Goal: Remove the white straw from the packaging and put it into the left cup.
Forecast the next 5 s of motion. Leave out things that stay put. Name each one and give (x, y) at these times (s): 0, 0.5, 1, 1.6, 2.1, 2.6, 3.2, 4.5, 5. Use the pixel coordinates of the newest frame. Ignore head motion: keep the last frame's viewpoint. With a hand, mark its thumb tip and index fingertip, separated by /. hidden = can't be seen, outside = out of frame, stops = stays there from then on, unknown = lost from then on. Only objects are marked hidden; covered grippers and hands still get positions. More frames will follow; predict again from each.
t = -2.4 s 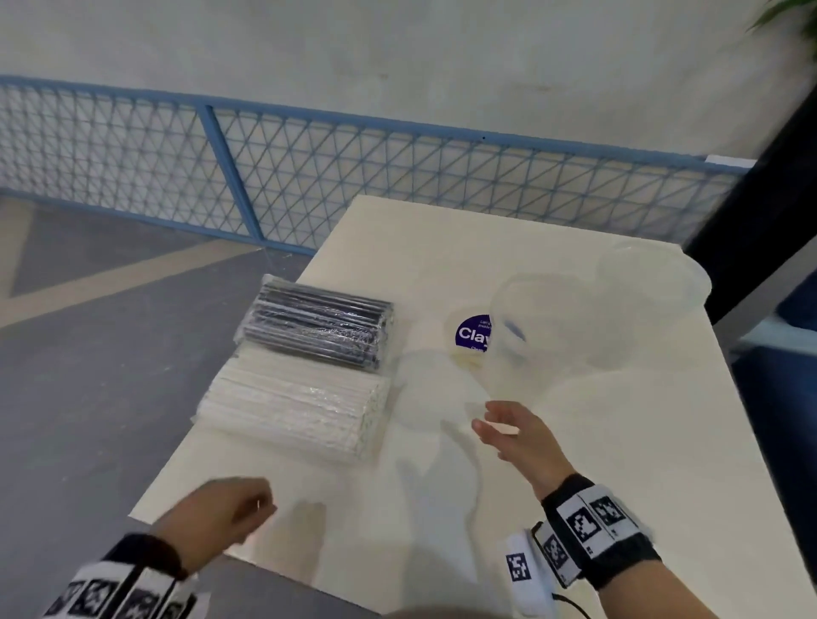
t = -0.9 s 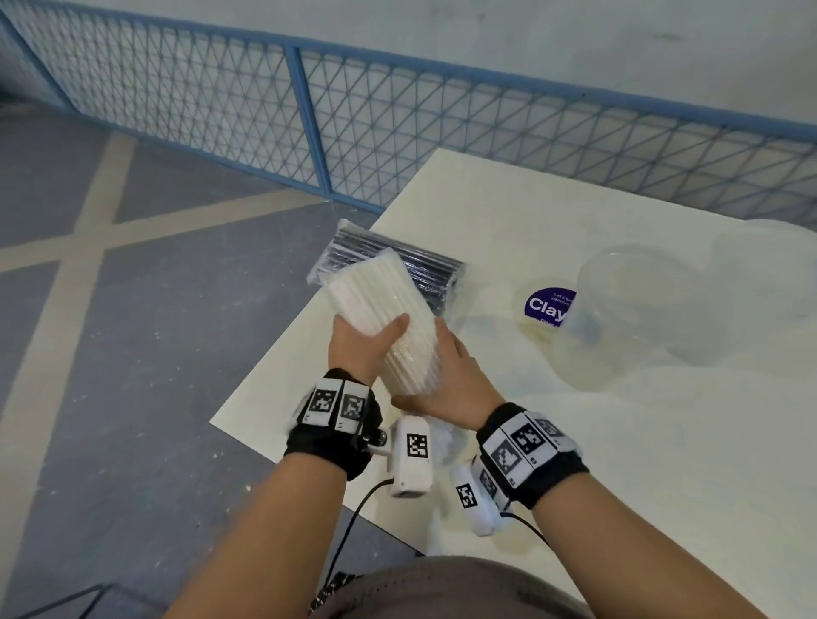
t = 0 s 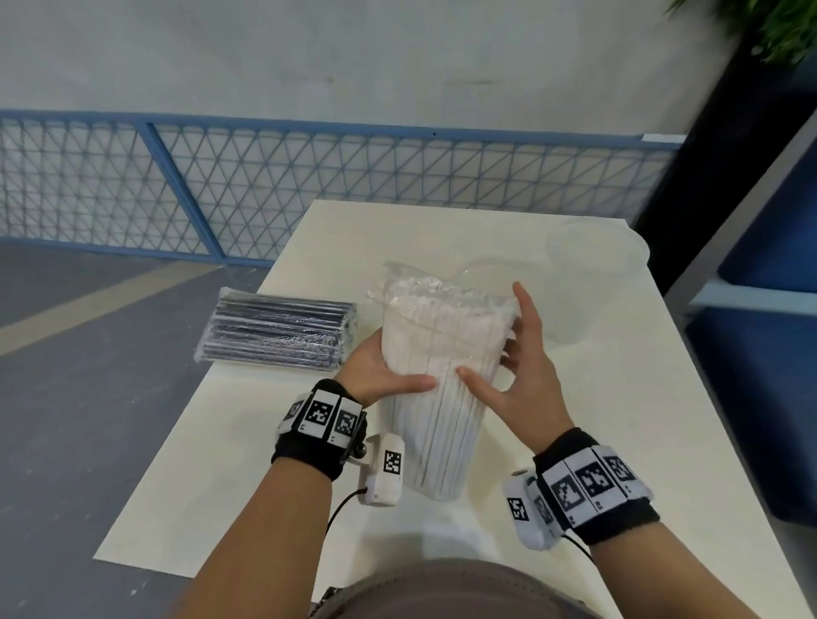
clear plastic straw bag: (440, 370) (442, 373) (441, 359) (420, 353) (413, 352) (435, 331) (409, 338) (407, 315) (399, 301)
bunch of white straws: hidden hidden hidden hidden hidden hidden (418, 281) (478, 232) (504, 222)
left hand: (444, 388)/(425, 334) (443, 390)/(430, 340) (434, 390)/(416, 334) (429, 389)/(396, 304) (425, 376)/(401, 331) (434, 361)/(413, 325) (446, 356)/(402, 293) (432, 332)/(396, 303) (417, 328)/(387, 304)
right hand: (458, 369)/(514, 285) (491, 328)/(485, 330) (573, 215)/(576, 220) (408, 354)/(402, 303) (382, 340)/(371, 311) (422, 286)/(408, 261) (391, 287)/(407, 261) (425, 234)/(436, 231) (468, 211)/(469, 210)

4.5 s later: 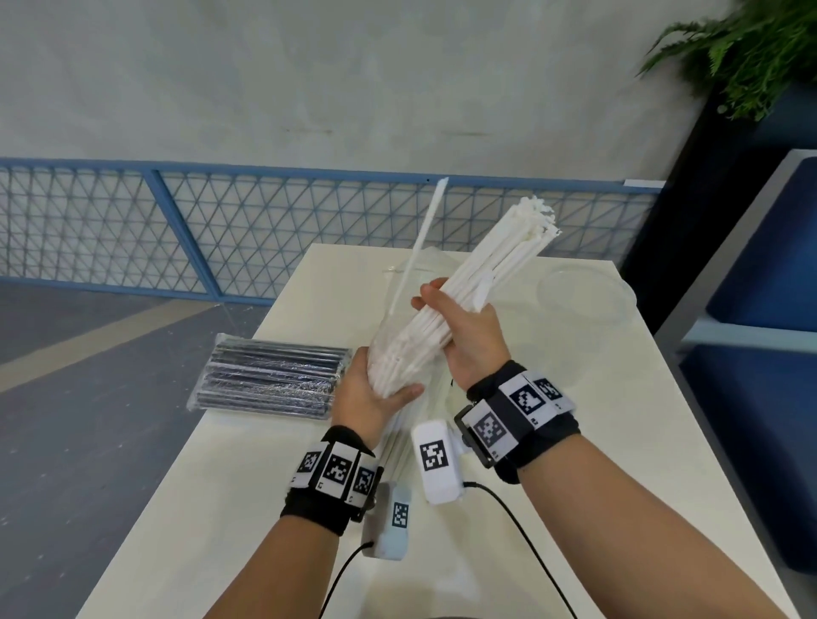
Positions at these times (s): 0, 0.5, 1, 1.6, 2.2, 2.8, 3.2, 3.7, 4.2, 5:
clear plastic straw bag: (402, 364) (394, 349) (383, 355) (400, 356) (374, 364) (376, 360) (382, 365) (382, 367) (385, 360) (406, 355)
bunch of white straws: (468, 291) (493, 280) (601, 222) (531, 335) stops
bunch of white straws: hidden hidden hidden hidden hidden hidden hidden hidden (433, 308) (510, 280)
left hand: (427, 384)/(391, 354) (412, 379)/(382, 355) (393, 366)/(351, 339) (406, 383)/(389, 351) (408, 412)/(363, 343) (407, 389)/(365, 344) (405, 406)/(370, 349) (405, 397)/(370, 350) (411, 393)/(375, 351) (431, 395)/(391, 354)
right hand: (419, 290)/(429, 288) (460, 267)/(460, 266) (534, 242)/(542, 239) (489, 276)/(502, 259) (416, 351)/(419, 314) (408, 360)/(425, 362) (390, 378)/(402, 324) (383, 367)/(402, 339) (415, 284)/(433, 276) (467, 277)/(478, 269)

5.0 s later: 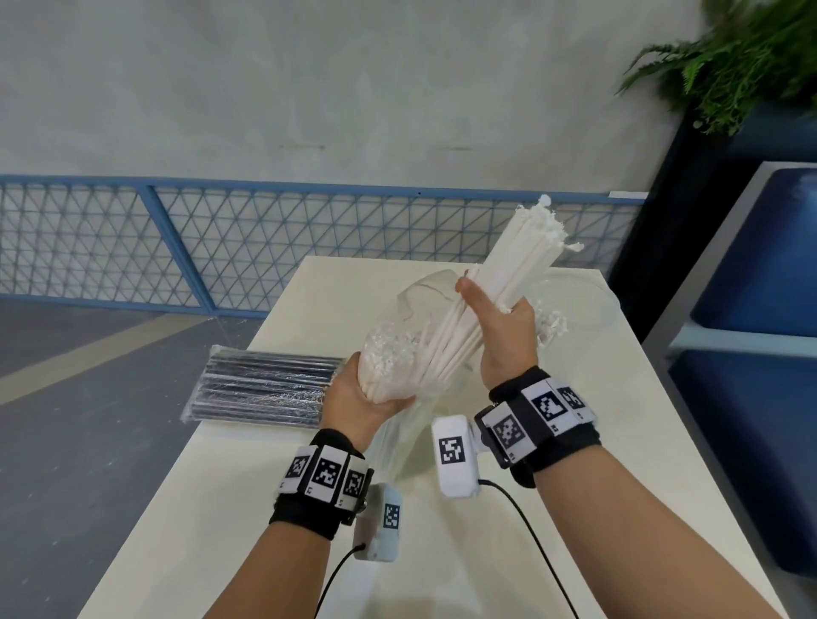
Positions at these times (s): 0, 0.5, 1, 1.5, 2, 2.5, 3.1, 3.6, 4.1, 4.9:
clear plastic straw bag: (398, 361) (400, 356) (396, 356) (370, 351) (397, 352) (400, 354) (399, 357) (389, 382) (389, 380) (403, 369)
bunch of white straws: (495, 287) (518, 275) (558, 279) (603, 290) (540, 286) (515, 323) (480, 326) stops
bunch of white straws: hidden hidden hidden hidden hidden hidden hidden hidden (427, 361) (472, 336)
left hand: (422, 400)/(384, 361) (419, 393)/(383, 359) (402, 389)/(374, 359) (379, 373)/(349, 352) (403, 377)/(374, 350) (415, 379)/(379, 352) (410, 384)/(380, 352) (410, 409)/(378, 362) (417, 406)/(389, 364) (418, 405)/(400, 365)
right hand: (455, 285)/(465, 278) (458, 293)/(468, 294) (513, 264)/(521, 266) (587, 262)/(588, 263) (505, 285)/(521, 278) (499, 320)/(528, 302) (489, 278)/(502, 259) (401, 384)/(402, 344) (400, 367)/(406, 349) (461, 301)/(468, 299)

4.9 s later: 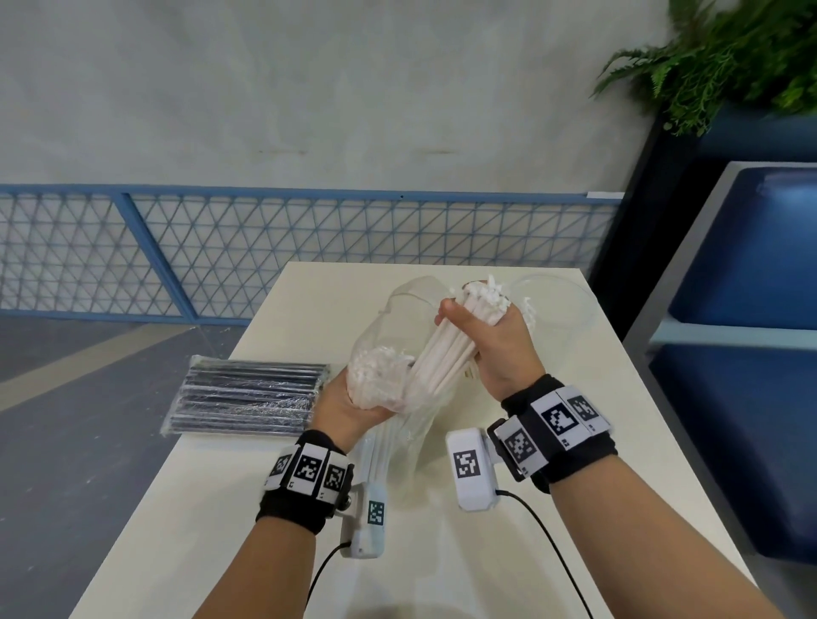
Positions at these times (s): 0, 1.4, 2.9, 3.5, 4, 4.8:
clear plastic straw bag: (387, 374) (368, 363) (380, 367) (378, 379) (381, 393) (382, 397)
bunch of white straws: (453, 338) (566, 278) (503, 292) (487, 323) stops
left hand: (403, 409)/(383, 369) (376, 392)/(358, 369) (392, 394)/(373, 365) (394, 406)/(369, 367) (407, 433)/(380, 366) (403, 428)/(389, 386)
right hand: (440, 304)/(447, 302) (553, 248)/(556, 250) (480, 290)/(488, 278) (413, 354)/(408, 339) (365, 411)/(381, 357) (398, 372)/(401, 363)

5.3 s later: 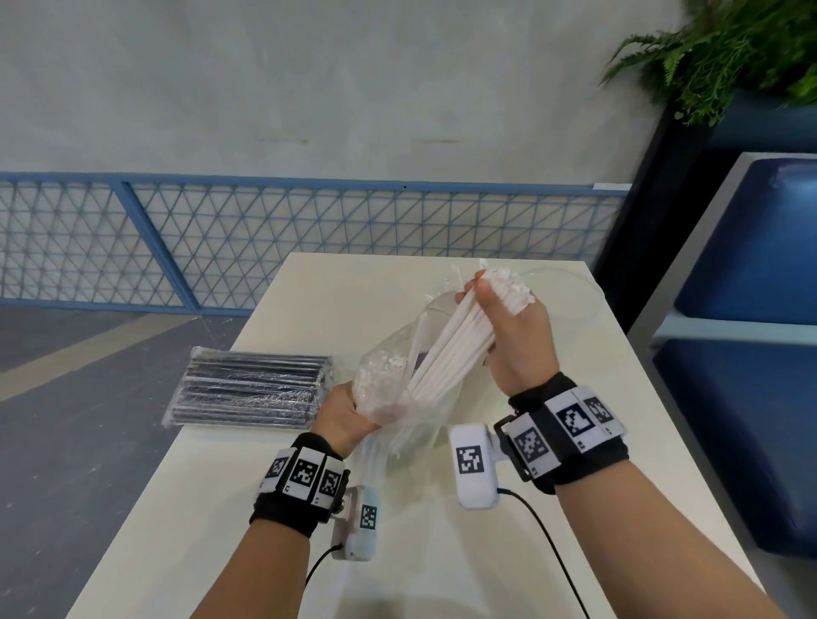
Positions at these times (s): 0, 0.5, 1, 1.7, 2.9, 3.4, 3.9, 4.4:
clear plastic straw bag: (396, 383) (393, 392) (394, 384) (398, 372) (384, 365) (388, 368) (387, 360) (379, 383)
bunch of white straws: (462, 338) (436, 350) (462, 334) (491, 317) (506, 293) (501, 300) (485, 308) (485, 308)
left hand: (403, 413)/(394, 396) (417, 415)/(404, 385) (406, 413)/(396, 389) (401, 402)/(392, 380) (387, 384)/(379, 381) (394, 391)/(382, 384) (389, 390)/(373, 372) (408, 408)/(393, 378)
right hand: (476, 282)/(471, 281) (400, 365)/(404, 359) (445, 309)/(447, 305) (493, 284)/(498, 277) (478, 288)/(481, 282) (493, 259)/(496, 241) (481, 278)/(502, 251) (396, 392)/(397, 366)

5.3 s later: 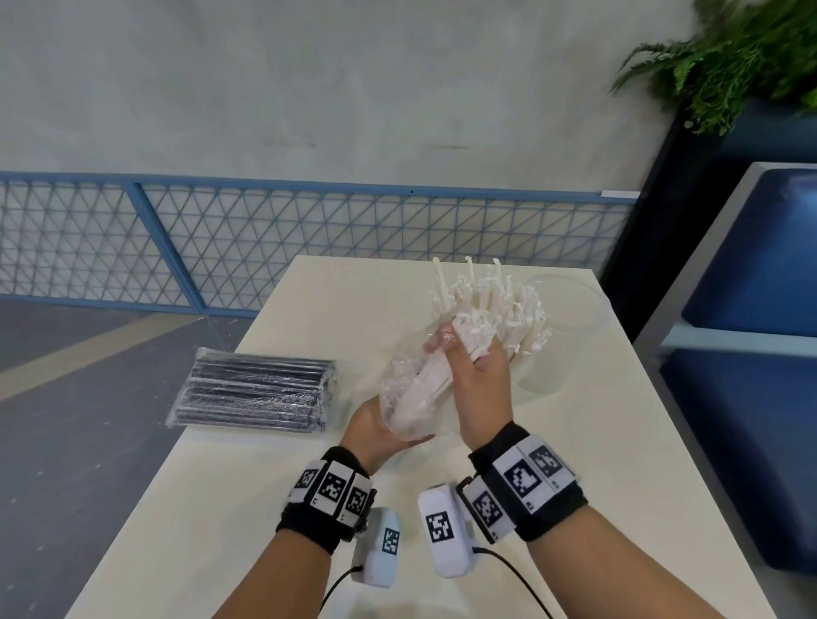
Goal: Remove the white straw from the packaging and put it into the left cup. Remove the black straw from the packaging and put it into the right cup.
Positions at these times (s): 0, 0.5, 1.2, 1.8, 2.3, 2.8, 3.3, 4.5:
clear plastic straw bag: (408, 393) (396, 382) (365, 385) (377, 372) (340, 391) (348, 428) (364, 486) (367, 503)
bunch of white straws: (447, 360) (532, 294) (512, 263) (487, 306) (487, 327) stops
left hand: (434, 437)/(422, 399) (409, 418)/(396, 396) (378, 389)/(377, 386) (392, 387)/(400, 381) (342, 387)/(355, 387) (328, 433)/(232, 394) (258, 443)/(262, 469) (366, 551)/(340, 455)
right hand: (441, 326)/(433, 337) (535, 247)/(522, 263) (480, 244)/(481, 248) (450, 314)/(470, 312) (464, 410)/(491, 367) (439, 470)/(430, 447) (433, 459)/(423, 432) (413, 547)/(409, 472)

